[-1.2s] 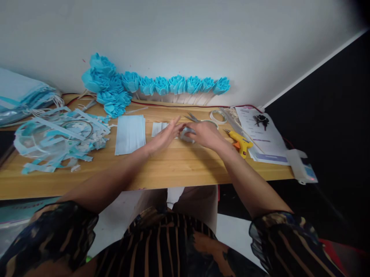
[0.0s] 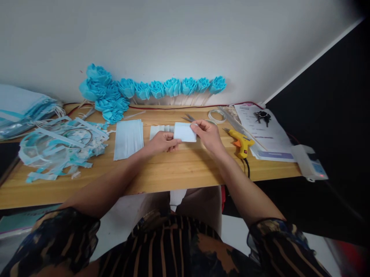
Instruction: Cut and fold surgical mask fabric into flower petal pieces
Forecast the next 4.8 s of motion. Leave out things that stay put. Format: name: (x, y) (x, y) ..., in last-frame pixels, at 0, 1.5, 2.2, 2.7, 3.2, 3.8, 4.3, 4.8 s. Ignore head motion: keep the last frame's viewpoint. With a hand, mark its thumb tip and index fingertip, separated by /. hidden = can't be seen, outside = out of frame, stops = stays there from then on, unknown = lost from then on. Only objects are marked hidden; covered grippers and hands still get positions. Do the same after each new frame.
small stack of pale blue mask fabric squares: (185, 132) (186, 142) (182, 139) stops
pleated blue and white mask fabric piece: (161, 132) (161, 132) (161, 121) (168, 110) (158, 117) (163, 122) (166, 123) (168, 126)
left hand: (185, 143)/(177, 148) (181, 154)/(186, 150) (167, 122)/(164, 114) (164, 116)/(161, 123) (153, 112)/(157, 113) (165, 122)/(164, 107) (164, 119)/(166, 109) (168, 121)/(169, 124)
right hand: (191, 126)/(191, 128) (196, 134)/(192, 133) (166, 122)/(163, 120) (178, 100)/(179, 99) (166, 126)/(163, 130) (166, 117)/(165, 120) (169, 120)/(166, 119) (169, 120)/(166, 119)

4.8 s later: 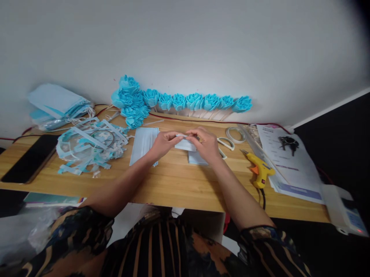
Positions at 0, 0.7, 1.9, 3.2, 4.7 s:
pleated blue and white mask fabric piece: (185, 144) (185, 135) (184, 143) (181, 134) (179, 134)
left hand: (185, 137)/(185, 139) (183, 132)/(181, 134) (185, 140)/(182, 140) (180, 132)/(177, 133) (182, 136)/(180, 134)
right hand: (186, 136)/(184, 135) (193, 129)/(189, 129) (185, 136)/(184, 139) (188, 136)/(185, 124) (182, 139)/(184, 121)

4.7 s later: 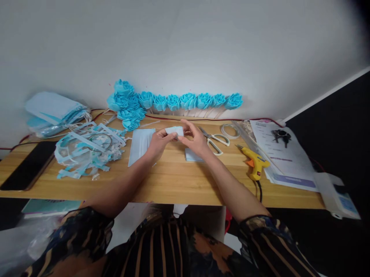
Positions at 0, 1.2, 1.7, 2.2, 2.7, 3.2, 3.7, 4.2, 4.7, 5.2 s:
pleated blue and white mask fabric piece: (175, 133) (174, 134) (176, 140) (171, 132) (168, 129) (164, 129) (157, 124) stops
white-handled scissors: (213, 140) (213, 140) (213, 140) (213, 140) (213, 140) (212, 140) (189, 153) (182, 152) stops
left hand: (178, 134)/(176, 133) (178, 134)/(176, 134) (178, 143)/(176, 146) (177, 132)/(176, 133) (172, 127)/(169, 126) (170, 125)/(166, 126) (162, 120)/(157, 122) (157, 118)/(153, 120) (159, 119)/(155, 121) (160, 120)/(156, 122)
right hand: (178, 137)/(179, 120) (184, 135)/(180, 121) (175, 139)/(175, 142) (177, 137)/(177, 132) (204, 130)/(205, 132) (213, 141)/(214, 133) (193, 139)/(180, 143) (184, 145)/(172, 149) (181, 147)/(170, 148) (180, 147)/(169, 148)

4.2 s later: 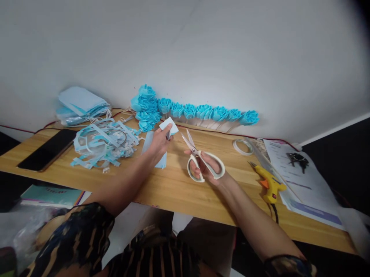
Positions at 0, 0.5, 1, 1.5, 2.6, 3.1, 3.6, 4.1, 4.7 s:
pleated blue and white mask fabric piece: (169, 127) (170, 127) (171, 128) (177, 132) (182, 132) (181, 132) (181, 132) (180, 131) (175, 128)
left hand: (174, 123)/(170, 124) (175, 124)/(172, 125) (177, 124)/(172, 126) (183, 127)/(179, 130) (184, 130)/(181, 131) (185, 130)/(183, 132) (186, 130)/(184, 131) (184, 129)/(182, 130) (183, 127)/(179, 128)

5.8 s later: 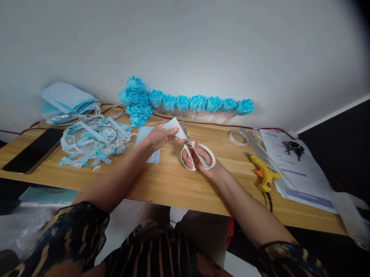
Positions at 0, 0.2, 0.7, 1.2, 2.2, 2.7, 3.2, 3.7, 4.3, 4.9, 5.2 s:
right hand: (194, 143)/(181, 145) (194, 142)/(182, 146) (194, 144)/(181, 133) (195, 143)/(183, 131) (195, 143)/(182, 133) (194, 142)/(181, 135) (196, 140)/(184, 133) stops

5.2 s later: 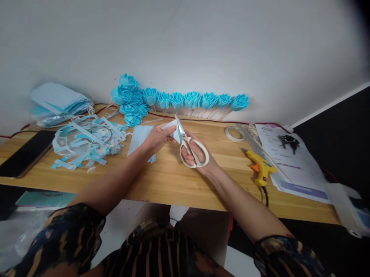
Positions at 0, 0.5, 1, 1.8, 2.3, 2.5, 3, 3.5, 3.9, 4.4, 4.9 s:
pleated blue and white mask fabric piece: (172, 129) (173, 131) (177, 134) (185, 131) (183, 140) (188, 144) (182, 139) (185, 144) (185, 141) (186, 141) (186, 138)
white-handled scissors: (187, 143) (207, 129) (215, 141) stops
left hand: (179, 127)/(177, 130) (179, 127)/(175, 130) (181, 129)/(179, 133) (181, 128)/(177, 134) (185, 132)/(181, 141) (188, 135)/(185, 144) (186, 132)/(179, 139) (188, 141)/(184, 142) (186, 138)/(183, 140) (186, 138)/(183, 139) (184, 133)/(179, 132)
right hand: (189, 139)/(178, 130) (201, 130)/(199, 121) (209, 135)/(211, 129) (188, 133)/(189, 140) (200, 129)/(199, 128) (196, 134)/(194, 132) (195, 138)/(183, 135) (189, 136)/(185, 129) (190, 134)/(190, 137) (192, 134)/(190, 135) (193, 132)/(193, 133)

